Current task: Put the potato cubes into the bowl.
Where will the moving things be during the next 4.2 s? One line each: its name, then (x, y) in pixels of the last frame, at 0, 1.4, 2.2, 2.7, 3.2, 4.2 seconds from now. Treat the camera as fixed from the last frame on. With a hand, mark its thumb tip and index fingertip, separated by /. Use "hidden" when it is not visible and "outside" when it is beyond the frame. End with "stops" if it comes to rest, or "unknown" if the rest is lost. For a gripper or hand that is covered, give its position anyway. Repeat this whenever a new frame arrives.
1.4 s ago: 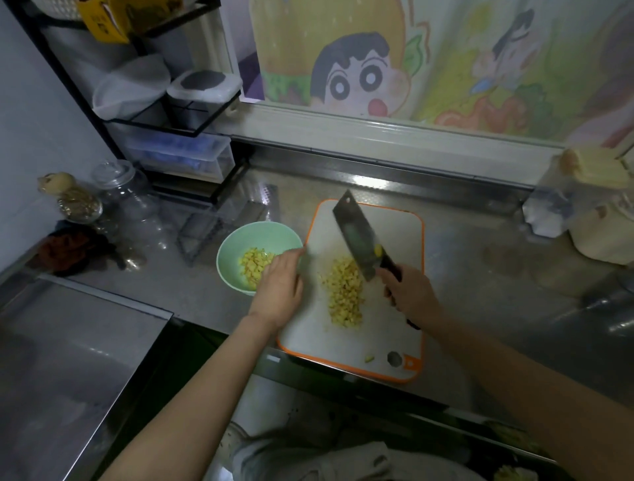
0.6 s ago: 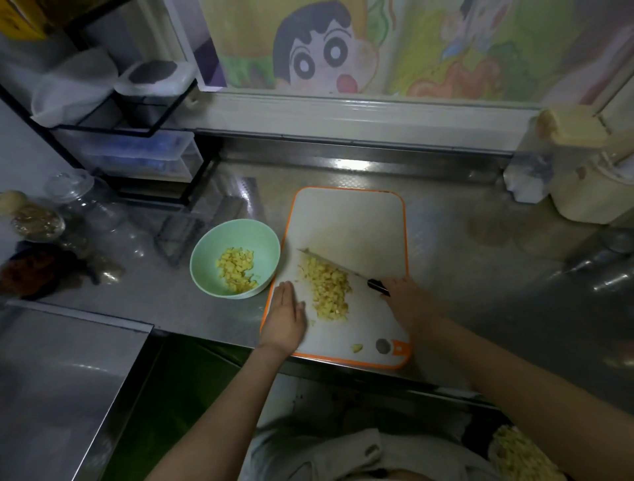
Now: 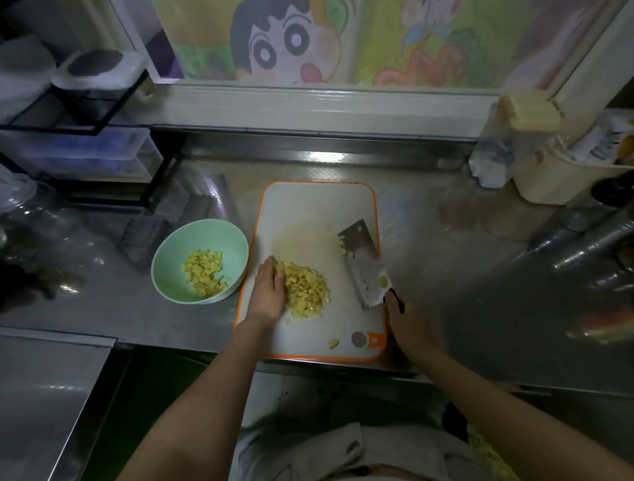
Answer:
cleaver with black handle: (367, 268) (325, 248) (224, 242) (225, 232) (229, 225) (242, 256)
pile of yellow potato cubes: (303, 289) (310, 238) (207, 242) (185, 255) (218, 270) (289, 302)
left hand: (280, 270)/(271, 255) (296, 227)/(291, 213) (186, 236)/(184, 229) (231, 239)/(218, 214) (205, 230)/(193, 218) (233, 235)/(213, 210)
right hand: (388, 291)/(379, 310) (335, 277)/(335, 303) (234, 265)/(244, 291) (239, 258)/(247, 282) (250, 246)/(259, 272) (256, 260)/(275, 285)

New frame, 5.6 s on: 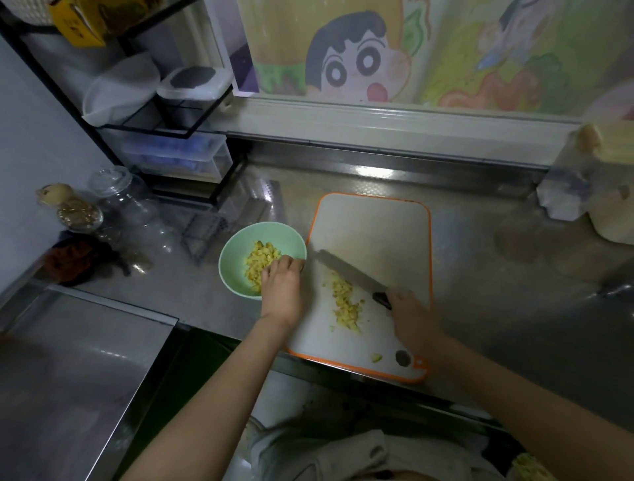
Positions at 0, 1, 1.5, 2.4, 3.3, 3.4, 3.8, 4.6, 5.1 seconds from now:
cleaver with black handle: (357, 278) (359, 284) (409, 282) (395, 288) (381, 314) (374, 313) (367, 306) (311, 255) (287, 247)
pile of yellow potato cubes: (345, 303) (348, 308) (345, 297) (345, 297) (351, 299) (350, 295) (349, 282) (290, 230) (265, 223)
left hand: (292, 277)/(301, 256) (302, 311)/(299, 304) (324, 305)/(313, 284) (379, 349)/(376, 339) (337, 295)/(335, 278) (339, 294)/(336, 277) (343, 290)/(337, 273) (288, 239)/(282, 223) (265, 245)/(268, 243)
right hand: (393, 307)/(385, 289) (402, 300)/(390, 279) (437, 323)/(432, 311) (410, 338)/(410, 313) (394, 349)/(391, 363) (383, 348)/(384, 362) (371, 338)/(375, 356) (319, 285)/(320, 298) (298, 273)/(298, 287)

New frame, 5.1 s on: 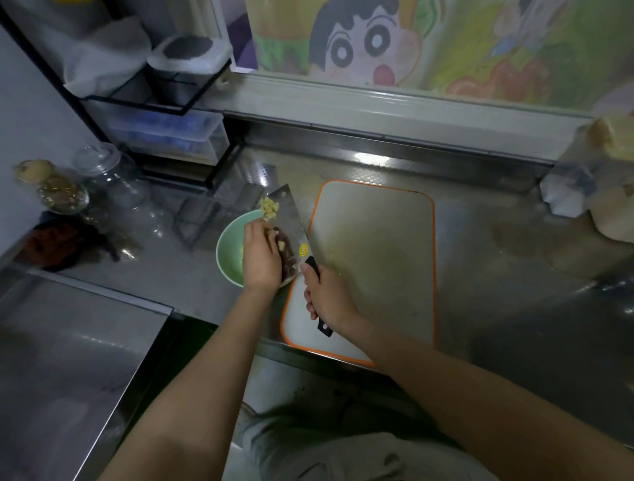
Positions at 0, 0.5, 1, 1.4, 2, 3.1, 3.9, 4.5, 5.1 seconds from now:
cleaver with black handle: (293, 236) (300, 220) (319, 245) (321, 239) (338, 216) (365, 266) (368, 294) stops
pile of yellow potato cubes: (269, 210) (255, 252) stops
left hand: (268, 234)/(271, 232) (305, 247)/(301, 218) (304, 231)/(293, 200) (287, 241)/(269, 226) (296, 254)/(288, 240) (285, 267)/(290, 251) (281, 275)/(288, 257) (317, 301)/(315, 287) (345, 304)/(354, 290)
right hand: (304, 264)/(305, 278) (316, 254)/(314, 272) (338, 259)/(349, 283) (346, 260)/(356, 286) (358, 239)/(362, 264) (411, 293)/(396, 272) (423, 299)/(402, 285) (397, 343)/(389, 313) (387, 343)/(383, 316)

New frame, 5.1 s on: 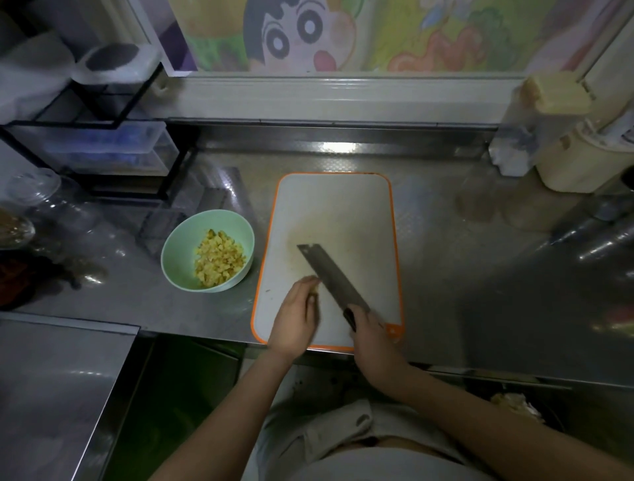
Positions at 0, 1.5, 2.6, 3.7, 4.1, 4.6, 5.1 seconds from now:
cleaver with black handle: (335, 283) (309, 292) (326, 312) (253, 251) (235, 213) (243, 221) (251, 234)
left hand: (310, 294)/(317, 279) (281, 306)/(280, 293) (296, 287)/(295, 272) (239, 229)/(236, 214) (211, 256)/(215, 241) (228, 247)/(218, 231) (232, 243)/(221, 227)
right hand: (354, 325)/(349, 299) (325, 336)/(328, 312) (355, 359)/(355, 330) (265, 282)/(270, 289) (251, 242)/(255, 252) (264, 246)/(266, 254) (275, 254)/(279, 265)

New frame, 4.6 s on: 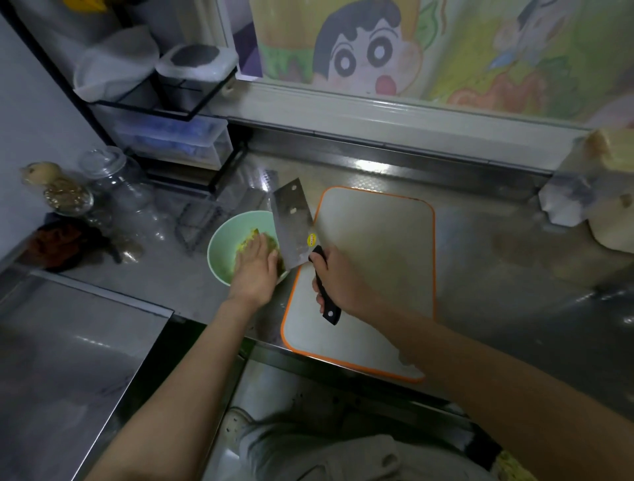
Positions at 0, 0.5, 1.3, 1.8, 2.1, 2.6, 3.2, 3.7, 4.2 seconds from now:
cleaver with black handle: (296, 227) (303, 241) (283, 243) (302, 253) (311, 257) (331, 248) (386, 271) (370, 284) (354, 281)
left hand: (273, 249)/(264, 232) (279, 246)/(268, 228) (319, 269)/(321, 240) (260, 253)/(243, 237) (312, 259)/(310, 227) (271, 253)/(263, 233) (330, 355)/(321, 344) (321, 332)/(315, 336) (245, 328)/(246, 324)
right hand: (313, 254)/(312, 263) (324, 264)/(326, 276) (328, 281)/(331, 261) (344, 295)/(346, 273) (347, 297)/(345, 275) (365, 279)/(371, 263) (416, 310)/(417, 294) (395, 324)/(396, 311) (369, 324)/(374, 307)

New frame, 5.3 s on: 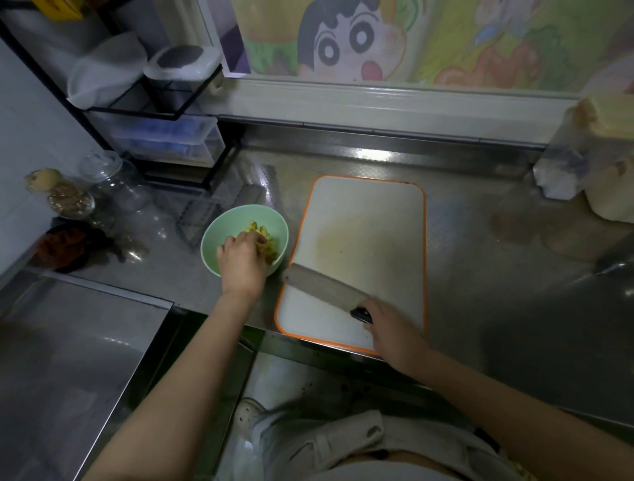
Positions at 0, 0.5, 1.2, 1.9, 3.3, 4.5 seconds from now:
cleaver with black handle: (330, 292) (375, 238) (400, 250) (352, 271) (338, 303) (349, 236)
left hand: (253, 254)/(259, 240) (274, 259)/(274, 251) (314, 289)/(309, 275) (308, 292)/(299, 276) (325, 292)/(319, 271) (274, 266)/(280, 262)
right hand: (367, 323)/(357, 306) (396, 272)/(395, 260) (419, 287)/(418, 282) (380, 308)/(379, 293) (362, 326)/(363, 335) (375, 278)/(367, 252)

